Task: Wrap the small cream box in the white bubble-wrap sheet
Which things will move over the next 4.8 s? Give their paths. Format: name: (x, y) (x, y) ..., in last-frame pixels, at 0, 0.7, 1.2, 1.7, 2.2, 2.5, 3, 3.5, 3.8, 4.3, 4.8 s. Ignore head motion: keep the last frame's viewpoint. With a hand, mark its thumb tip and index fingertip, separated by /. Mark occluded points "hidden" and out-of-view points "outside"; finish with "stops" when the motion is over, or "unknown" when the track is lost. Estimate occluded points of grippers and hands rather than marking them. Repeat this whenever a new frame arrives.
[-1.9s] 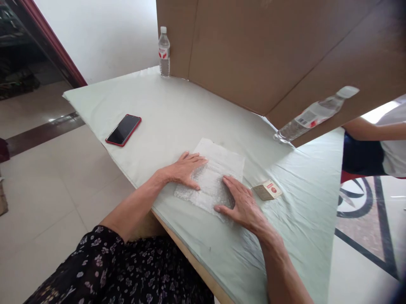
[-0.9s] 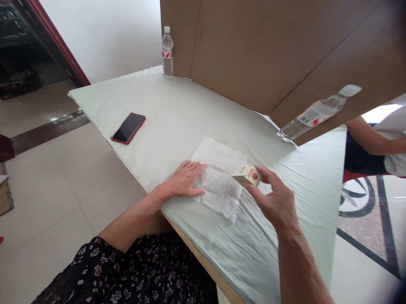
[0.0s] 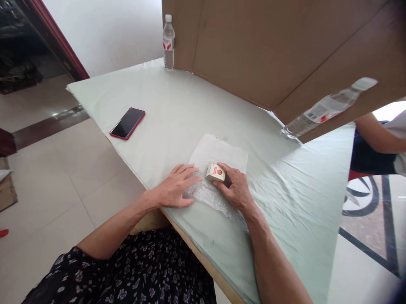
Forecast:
small cream box with red logo: (216, 173) (219, 172) (221, 172) (219, 174) (215, 173) hidden hidden hidden hidden hidden (224, 177)
white bubble-wrap sheet: (216, 173) (221, 164) (223, 162) (222, 163) (222, 162) (220, 161) (219, 161) (223, 161) (225, 161) (227, 163) (231, 169)
left hand: (192, 197)/(203, 179) (206, 172)/(205, 173) (220, 169)/(213, 171) (219, 171)/(213, 171) (211, 171)/(213, 162) (195, 164)/(198, 158) (202, 165)/(193, 164) (204, 168)/(202, 166) (210, 166)/(207, 163) (209, 174)/(220, 177) (215, 174)/(217, 176)
right hand: (215, 180)/(216, 164) (237, 179)/(231, 165) (230, 171)/(232, 177) (228, 173)/(229, 178) (216, 180)/(213, 173) (210, 178)/(210, 170) (211, 175)/(210, 172) (211, 175)/(210, 174) (209, 178)/(211, 172) (222, 181)/(214, 177) (246, 185)/(249, 182)

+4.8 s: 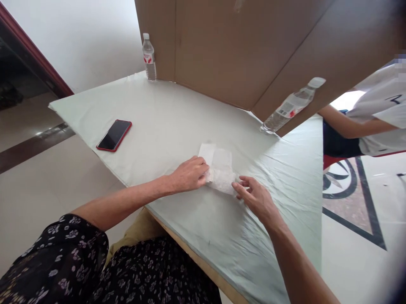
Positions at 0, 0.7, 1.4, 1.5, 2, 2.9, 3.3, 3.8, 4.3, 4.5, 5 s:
small cream box with red logo: (213, 177) (211, 177) (210, 177) (210, 177) (209, 177) (208, 172) (207, 181) (205, 179) (203, 178) stops
white bubble-wrap sheet: (218, 168) (217, 167) (209, 161) (209, 162) (210, 164) (211, 172) (207, 181) (205, 173) (203, 171) (204, 170) (205, 168)
left hand: (203, 174)/(206, 176) (205, 178)/(208, 175) (209, 175)/(208, 160) (208, 175)/(209, 161) (207, 176)/(209, 172) (206, 175)/(206, 159) (199, 185)/(205, 174) (206, 167)/(198, 172) (206, 176)/(205, 154) (207, 176)/(206, 154) (205, 170)/(202, 152)
right hand: (234, 181)/(237, 178) (217, 172)/(232, 159) (213, 178)/(210, 158) (213, 176)/(209, 157) (224, 160)/(228, 154) (212, 176)/(206, 173) (210, 186)/(202, 175) (208, 165)/(207, 169) (209, 168)/(207, 164) (208, 168)/(203, 169) (206, 170)/(215, 157)

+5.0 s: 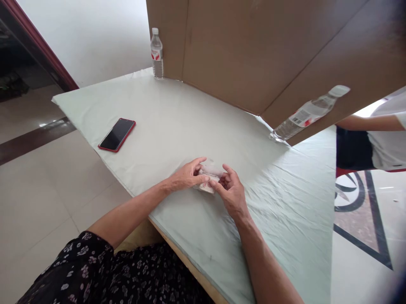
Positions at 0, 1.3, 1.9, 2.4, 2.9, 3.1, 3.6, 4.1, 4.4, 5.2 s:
small cream box with red logo: (207, 184) (206, 182) (208, 176) (206, 176) (206, 177) (207, 177) (207, 179) (205, 175) (205, 175) (206, 186)
left hand: (210, 178)/(207, 158) (206, 176)/(211, 167) (202, 173)/(206, 165) (202, 175)/(207, 162) (196, 181)/(204, 155) (199, 183)/(207, 157) (198, 183)/(207, 159) (200, 183)/(207, 160) (206, 183)/(208, 160) (207, 173)/(208, 163)
right hand: (210, 179)/(221, 164) (214, 195)/(207, 193) (206, 182)/(209, 168) (205, 183)/(204, 170) (205, 188)/(219, 163) (207, 186)/(217, 165) (213, 184)/(216, 169) (211, 176)/(206, 177) (212, 171)/(209, 174) (229, 137)/(226, 139)

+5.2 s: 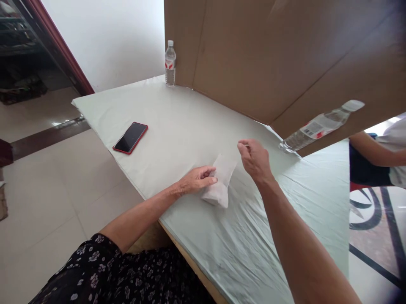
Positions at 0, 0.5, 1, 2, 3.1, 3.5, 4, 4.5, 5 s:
left hand: (218, 180)/(218, 170) (213, 177)/(215, 167) (201, 169)/(201, 172) (208, 183)/(211, 176) (200, 189)/(213, 171) (205, 192)/(215, 174) (205, 192)/(212, 175) (202, 188)/(206, 170) (198, 189)/(206, 170)
right hand: (240, 146)/(237, 148) (229, 177)/(229, 184) (243, 175)/(241, 180) (227, 206)/(224, 208) (219, 195)/(226, 173) (213, 200)/(220, 175) (213, 200)/(221, 175) (214, 200)/(221, 175) (265, 184)/(280, 171)

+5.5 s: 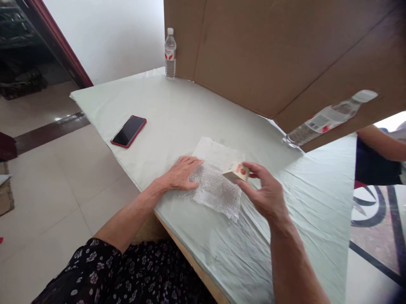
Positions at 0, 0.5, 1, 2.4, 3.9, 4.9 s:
small cream box with red logo: (237, 172) (216, 175) (215, 175) (219, 173) (213, 175) hidden
white bubble-wrap sheet: (215, 177) (215, 177) (215, 177) (219, 164) stops
left hand: (196, 182)/(205, 163) (195, 183)/(205, 164) (194, 203)/(208, 188) (214, 172)/(211, 170) (211, 171)/(210, 171) (200, 168)/(195, 166)
right hand: (237, 177)/(241, 163) (216, 182)/(218, 167) (216, 183)/(217, 166) (224, 175)/(227, 179) (215, 180)/(210, 177) (209, 180)/(207, 174)

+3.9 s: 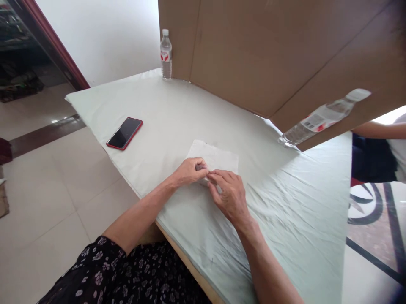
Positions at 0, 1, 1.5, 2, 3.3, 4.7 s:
small cream box with red logo: (209, 176) hidden hidden hidden hidden (218, 179)
white bubble-wrap sheet: (213, 165) (212, 165) (216, 164) (220, 165) stops
left hand: (207, 172)/(207, 172) (197, 169)/(192, 167) (201, 171)/(202, 169) (205, 177)/(210, 178) (215, 182)/(216, 178) (213, 181)/(214, 178)
right hand: (211, 181)/(207, 178) (206, 181)/(203, 174) (206, 180)/(203, 174) (217, 180)/(211, 181) (218, 175)/(227, 160) (224, 175)/(234, 163)

